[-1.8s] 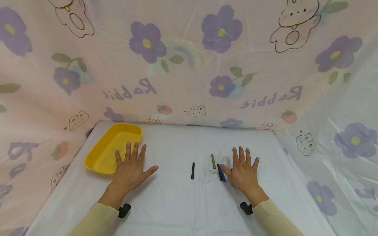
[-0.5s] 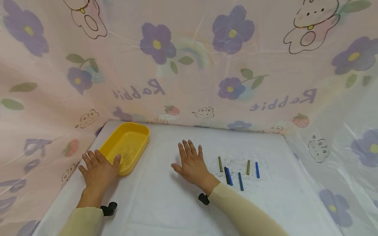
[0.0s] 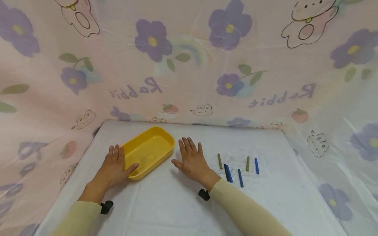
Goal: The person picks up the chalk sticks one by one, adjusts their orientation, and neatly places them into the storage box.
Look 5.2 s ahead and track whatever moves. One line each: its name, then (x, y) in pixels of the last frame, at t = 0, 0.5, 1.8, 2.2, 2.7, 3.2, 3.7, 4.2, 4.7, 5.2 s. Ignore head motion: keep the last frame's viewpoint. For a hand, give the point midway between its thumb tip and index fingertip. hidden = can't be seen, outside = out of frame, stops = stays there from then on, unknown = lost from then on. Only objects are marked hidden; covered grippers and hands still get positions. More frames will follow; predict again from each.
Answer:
yellow plastic tray: (146, 153) (157, 157) (160, 161) (160, 162) (172, 165) (180, 164) stops
black chalk stick: (199, 171) (199, 171) (199, 171) (199, 170) (211, 158) (207, 149) (179, 160) (173, 165) stops
left hand: (129, 157) (138, 158) (135, 162) (136, 163) (148, 166) (157, 165) unknown
right hand: (177, 150) (183, 160) (201, 171) (201, 171) (213, 159) (208, 151) (181, 162) (176, 168) stops

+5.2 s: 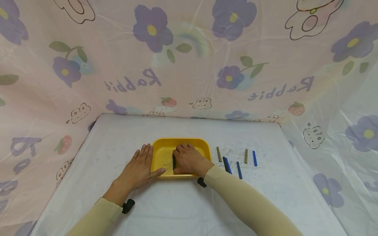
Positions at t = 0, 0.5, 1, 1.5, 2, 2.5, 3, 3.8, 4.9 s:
olive green chalk stick: (219, 154) (219, 154) (219, 154) (219, 154) (219, 154) (219, 154) (220, 153) (222, 143) (183, 154)
right hand: (176, 164) (177, 162) (210, 142) (227, 146) (223, 153) (221, 155) (222, 156) (226, 145) (185, 158)

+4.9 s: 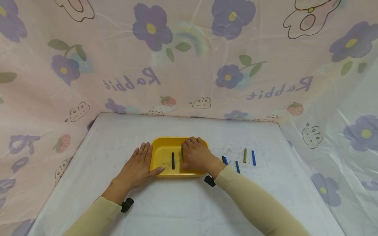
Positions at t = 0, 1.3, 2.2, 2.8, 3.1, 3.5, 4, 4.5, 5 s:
olive green chalk stick: (182, 153) (176, 161) stops
black chalk stick: (224, 161) (224, 161) (224, 161) (224, 161) (224, 161) (226, 165) (225, 164) (226, 158) (225, 152)
right hand: (184, 157) (177, 162) (192, 150) (231, 150) (230, 161) (227, 165) (226, 166) (227, 159) (227, 154)

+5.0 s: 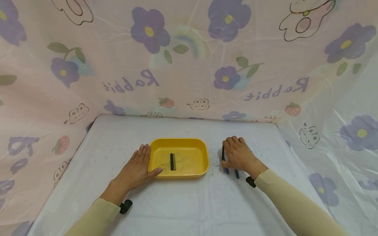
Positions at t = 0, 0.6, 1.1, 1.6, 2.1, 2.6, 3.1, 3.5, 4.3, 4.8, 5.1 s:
black chalk stick: (223, 153) (197, 146) (181, 157) (179, 160) stops
bright blue chalk stick: (227, 170) (227, 170) (227, 170) (227, 170) (227, 170) (227, 170) (227, 170) (227, 170) (226, 165) (226, 163) (227, 158)
right hand: (226, 154) (200, 148) (182, 159) (179, 162) (178, 163) (177, 163) (186, 153) (222, 146) (228, 165) (228, 164) (230, 160)

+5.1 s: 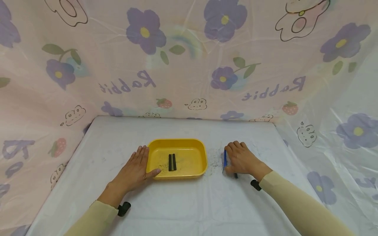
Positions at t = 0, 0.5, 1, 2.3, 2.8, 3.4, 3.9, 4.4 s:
bright blue chalk stick: (225, 159) (225, 155) (216, 147) (179, 161) (177, 162) (176, 162) (179, 162) (180, 161)
right hand: (228, 160) (227, 157) (218, 149) (180, 164) (178, 165) (177, 165) (178, 164) (180, 164)

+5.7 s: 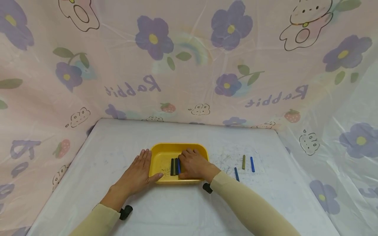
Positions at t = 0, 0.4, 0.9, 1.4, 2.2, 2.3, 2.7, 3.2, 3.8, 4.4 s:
dark teal-blue chalk stick: (237, 174) (237, 174) (237, 174) (237, 174) (237, 174) (237, 174) (237, 174) (240, 175) (235, 172) (221, 159)
right hand: (180, 169) (180, 169) (180, 169) (179, 169) (204, 158) (216, 158) (246, 170) (241, 176) (237, 174) (223, 161)

